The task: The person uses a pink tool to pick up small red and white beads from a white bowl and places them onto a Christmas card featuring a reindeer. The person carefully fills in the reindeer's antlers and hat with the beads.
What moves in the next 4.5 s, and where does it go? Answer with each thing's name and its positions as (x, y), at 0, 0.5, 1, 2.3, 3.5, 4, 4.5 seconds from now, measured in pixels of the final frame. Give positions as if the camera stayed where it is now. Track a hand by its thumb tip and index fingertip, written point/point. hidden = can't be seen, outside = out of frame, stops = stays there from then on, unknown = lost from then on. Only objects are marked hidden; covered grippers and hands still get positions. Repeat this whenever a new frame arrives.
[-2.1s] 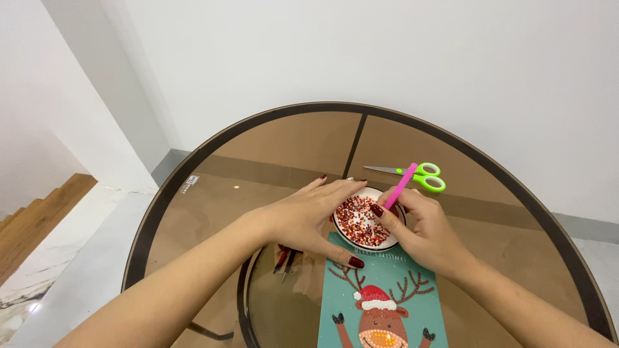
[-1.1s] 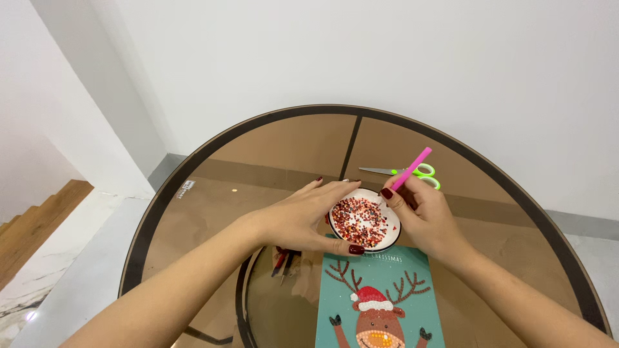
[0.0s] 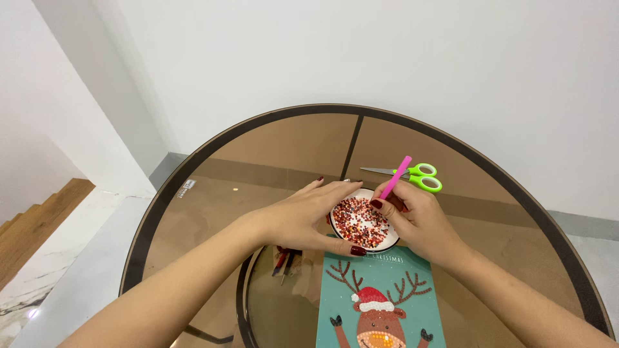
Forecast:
pink bead picker pen: (395, 180) (401, 176) (411, 247) (398, 313) (400, 324) (397, 314) (401, 312)
right hand: (374, 199)/(372, 196) (376, 198)/(374, 195) (383, 281)/(395, 285) outside outside outside/(406, 345) outside

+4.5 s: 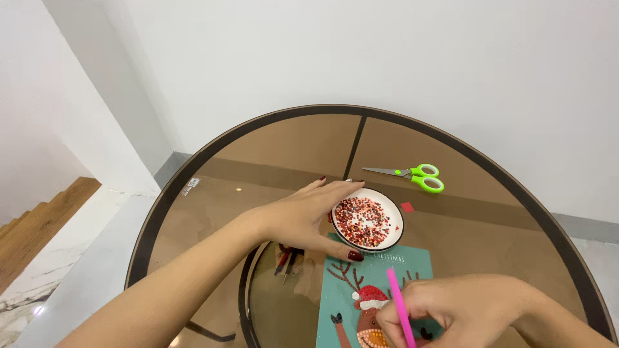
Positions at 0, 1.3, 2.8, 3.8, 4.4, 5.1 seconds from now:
pink bead picker pen: (401, 310) (411, 186) (401, 188) (401, 187) (393, 195) (390, 202)
left hand: (356, 259)/(363, 184) (351, 277)/(362, 185) (350, 275)/(361, 187) (357, 263)/(361, 186) stops
right hand: outside (384, 203)/(380, 206) (376, 206)/(369, 207) (377, 207)/(371, 209) (374, 215)/(369, 217) (369, 221)/(364, 220)

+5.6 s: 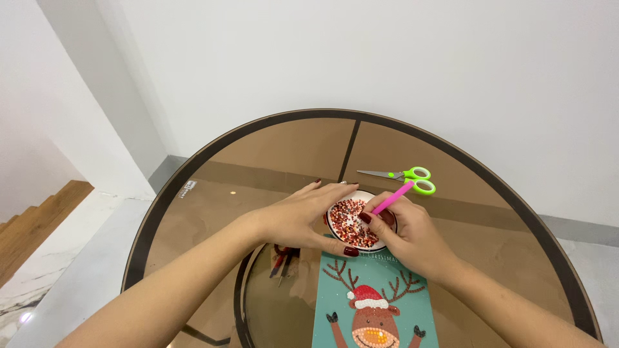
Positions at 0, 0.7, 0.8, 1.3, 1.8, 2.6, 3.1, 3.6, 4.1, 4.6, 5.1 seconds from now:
pink bead picker pen: (390, 200) (400, 201) (401, 200) (409, 192) (406, 194) (407, 194) (420, 183) (389, 177) (377, 180) (412, 231) (407, 288)
left hand: (354, 259)/(357, 189) (354, 259)/(358, 189) (354, 259)/(357, 188) (347, 217)/(359, 210) (348, 220)/(360, 216) (345, 221)/(358, 218) (357, 251)/(363, 182) (360, 256)/(356, 174) (361, 257)/(355, 175) (354, 265)/(353, 173) (349, 270)/(355, 177)
right hand: (365, 218)/(361, 217) (366, 215)/(371, 220) (368, 213)/(375, 220) (373, 202)/(369, 201) (370, 205)/(365, 201) (369, 205)/(364, 202) (389, 191)/(386, 191) (365, 196)/(362, 196) (360, 201)/(358, 202) (386, 263)/(389, 273) (379, 313)/(391, 316)

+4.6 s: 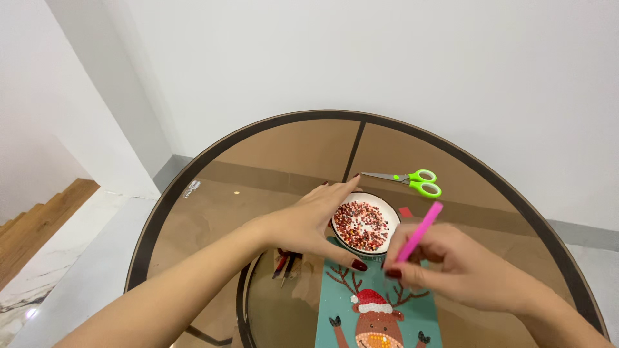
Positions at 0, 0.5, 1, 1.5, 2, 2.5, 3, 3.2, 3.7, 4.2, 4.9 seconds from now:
pink bead picker pen: (418, 235) (412, 293) (403, 284) (403, 289) (403, 291) (402, 292) (402, 297) (401, 284) (408, 269) (441, 203) (410, 188)
left hand: (357, 268)/(358, 175) (353, 274)/(360, 179) (350, 275)/(362, 180) (349, 276)/(361, 180) (351, 274)/(362, 179) (352, 275)/(362, 180) (353, 277)/(363, 180) (353, 275)/(363, 180) (351, 277)/(361, 182) (351, 275)/(361, 183) (357, 281)/(364, 184)
right hand: (391, 267)/(393, 278) (383, 318)/(395, 322) (387, 314)/(385, 314) (391, 319)/(385, 316) (391, 319)/(388, 317) (390, 319)/(388, 317) (393, 321)/(391, 319) (388, 315)/(386, 312) (403, 307)/(398, 305) (405, 225)/(403, 223) (386, 211)/(381, 210)

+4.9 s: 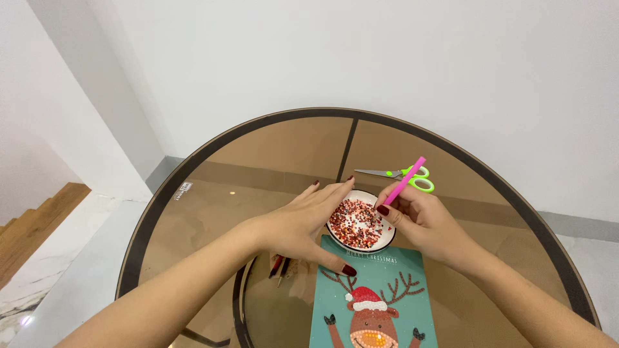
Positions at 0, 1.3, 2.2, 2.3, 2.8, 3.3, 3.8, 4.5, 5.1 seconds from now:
pink bead picker pen: (402, 184) (405, 203) (381, 239) (381, 238) (375, 248) (373, 254) stops
left hand: (350, 279)/(357, 181) (348, 277)/(355, 182) (340, 253)/(353, 180) stops
right hand: (379, 207)/(374, 206) (376, 230)/(371, 234) (356, 258)/(352, 263) (358, 259)/(352, 265) (352, 268)/(348, 273) (349, 271)/(344, 275) stops

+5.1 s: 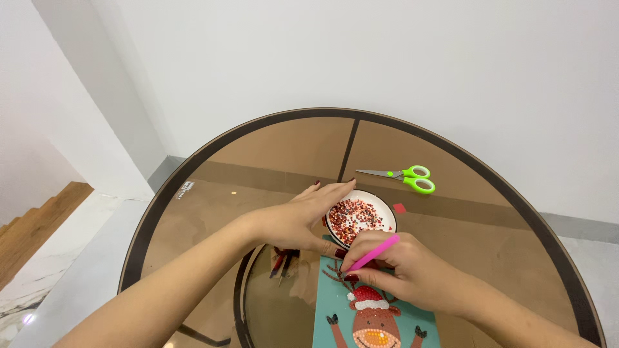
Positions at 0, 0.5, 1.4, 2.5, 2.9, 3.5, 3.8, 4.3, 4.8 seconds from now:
pink bead picker pen: (371, 254) (425, 191) (408, 178) (402, 183) (400, 185) (417, 186) (407, 198) (384, 247) (376, 251)
right hand: (351, 270)/(344, 274) (389, 216)/(380, 207) (386, 195)/(382, 197) (382, 198)/(377, 196) (382, 199)/(377, 196) (387, 204)/(381, 198) (379, 216)/(371, 217) (360, 270)/(360, 270) (352, 269)/(351, 274)

